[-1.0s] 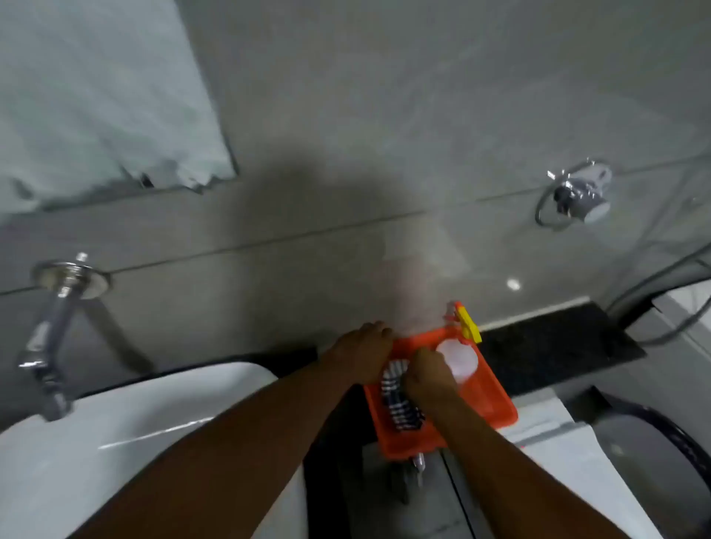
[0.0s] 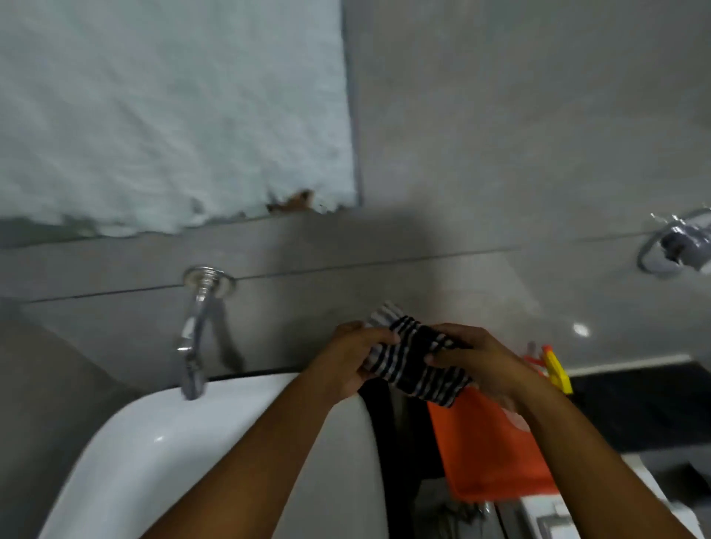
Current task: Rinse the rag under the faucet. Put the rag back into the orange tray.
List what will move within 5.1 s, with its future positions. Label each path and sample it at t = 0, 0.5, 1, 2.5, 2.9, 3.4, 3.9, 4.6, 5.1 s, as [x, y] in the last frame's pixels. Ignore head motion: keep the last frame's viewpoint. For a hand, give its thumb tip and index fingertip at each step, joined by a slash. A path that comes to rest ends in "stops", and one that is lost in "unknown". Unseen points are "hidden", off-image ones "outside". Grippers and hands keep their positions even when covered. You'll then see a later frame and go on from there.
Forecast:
black and white checkered rag: [413, 358] [171, 289] [208, 312] [189, 394] [231, 310] [227, 306] [197, 408] [464, 422] [464, 427]
left hand: [402, 342]/[397, 336] [133, 277]/[113, 290] [190, 292]/[227, 303] [165, 384]/[209, 356] [213, 292]/[184, 290] [223, 303]/[178, 281] [165, 404]/[211, 383] [455, 391]/[449, 387] [458, 411]/[450, 395]
right hand: [430, 370]/[418, 345] [187, 276]/[194, 261] [289, 277]/[254, 245] [279, 273]/[252, 244] [279, 272]/[252, 244] [281, 273]/[253, 245] [213, 384]/[223, 396] [476, 445]/[471, 444] [475, 441]/[481, 442]

